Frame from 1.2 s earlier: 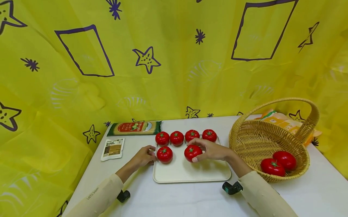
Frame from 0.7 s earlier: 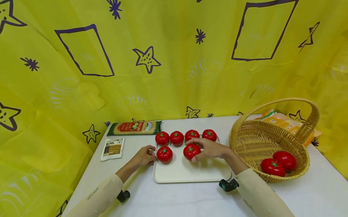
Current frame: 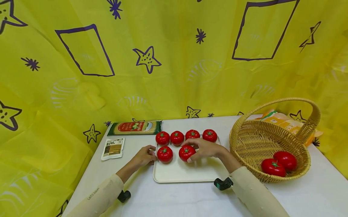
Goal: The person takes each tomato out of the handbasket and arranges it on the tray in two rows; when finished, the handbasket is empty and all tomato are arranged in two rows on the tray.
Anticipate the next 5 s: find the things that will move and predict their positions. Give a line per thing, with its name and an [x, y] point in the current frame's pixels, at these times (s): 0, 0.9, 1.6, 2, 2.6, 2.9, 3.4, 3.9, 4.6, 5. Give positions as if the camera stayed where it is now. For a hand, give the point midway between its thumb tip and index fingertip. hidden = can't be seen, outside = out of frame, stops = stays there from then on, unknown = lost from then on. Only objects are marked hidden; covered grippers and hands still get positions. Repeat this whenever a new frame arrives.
right hand: [187, 154] [185, 154] [183, 156] [182, 156] [182, 155] [182, 154] [185, 153] [192, 153] [218, 163] [238, 161]

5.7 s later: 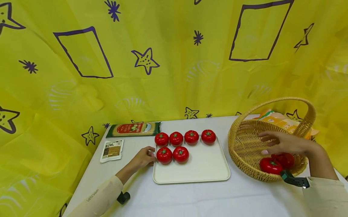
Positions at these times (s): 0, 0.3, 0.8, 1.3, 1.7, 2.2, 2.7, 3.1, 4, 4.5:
red tomato: [283, 160] [283, 160] [283, 160] [280, 156] [262, 150] [262, 150] [261, 148] [258, 146] [259, 144] [260, 142]
right hand: [264, 142] [272, 141] [275, 146] [273, 145] [267, 145] [262, 144] [261, 144] [258, 145] [259, 142] [262, 140]

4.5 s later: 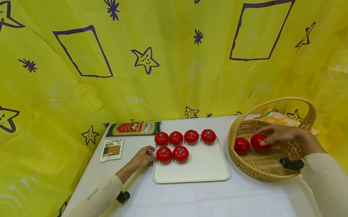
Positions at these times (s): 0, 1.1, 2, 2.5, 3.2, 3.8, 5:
red tomato: [260, 142] [264, 149] [256, 152] [244, 157] [227, 157] [211, 155] [203, 154]
right hand: [262, 140] [266, 145] [257, 149] [245, 154] [227, 157] [209, 154] [199, 147]

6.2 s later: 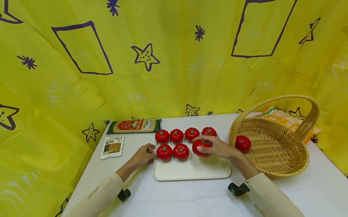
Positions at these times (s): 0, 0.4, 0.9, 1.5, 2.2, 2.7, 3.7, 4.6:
right hand: [197, 146] [197, 145] [196, 144] [198, 146] [197, 149] [197, 149] [199, 149] [217, 159]

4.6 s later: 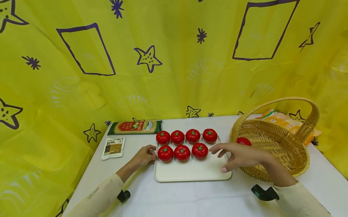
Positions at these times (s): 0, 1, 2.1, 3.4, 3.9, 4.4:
red tomato: [244, 143] [244, 143] [244, 145] [249, 140] [255, 140] [258, 140]
right hand: [218, 160] [255, 137] [243, 143] [249, 138] [256, 138] [260, 137]

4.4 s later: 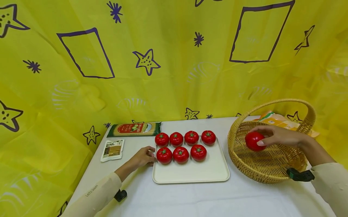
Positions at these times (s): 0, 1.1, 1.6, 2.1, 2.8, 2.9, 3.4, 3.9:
red tomato: [256, 141] [263, 149] [259, 153] [252, 157] [241, 159] [239, 158] [232, 158] [223, 158]
right hand: [258, 138] [264, 148] [261, 155] [254, 157] [241, 158] [239, 158] [230, 157] [221, 159]

